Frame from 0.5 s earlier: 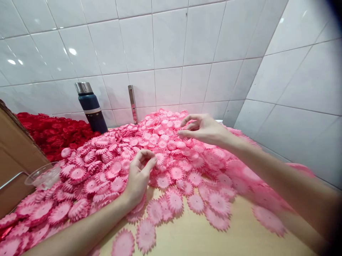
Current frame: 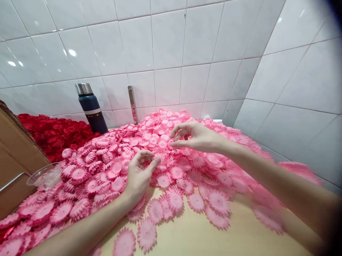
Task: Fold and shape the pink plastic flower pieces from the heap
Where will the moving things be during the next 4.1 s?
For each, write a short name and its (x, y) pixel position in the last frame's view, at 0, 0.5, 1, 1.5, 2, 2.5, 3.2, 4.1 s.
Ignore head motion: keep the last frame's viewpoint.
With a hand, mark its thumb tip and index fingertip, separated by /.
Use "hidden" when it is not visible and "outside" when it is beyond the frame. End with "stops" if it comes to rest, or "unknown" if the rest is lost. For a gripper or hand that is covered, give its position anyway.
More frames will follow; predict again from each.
left hand: (160, 158)/(155, 156) (157, 156)/(155, 153) (158, 158)/(159, 153) (160, 158)/(166, 163) (156, 157)/(159, 157) (160, 164)/(152, 139) (160, 158)/(158, 149) (156, 155)/(153, 145)
right hand: (172, 145)/(172, 141) (165, 149)/(166, 145) (164, 144)/(169, 141) (157, 153)/(164, 153) (172, 129)/(177, 134) (161, 159)/(157, 157) (161, 152)/(161, 150) (158, 157)/(157, 158)

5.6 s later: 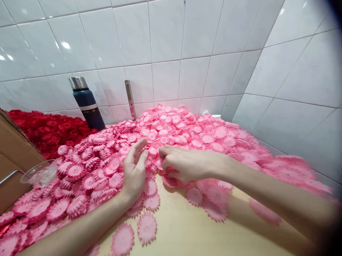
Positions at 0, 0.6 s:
small stack of pink flower pieces: (170, 178) (166, 162)
right hand: (171, 175)/(176, 177) (174, 137)/(174, 142)

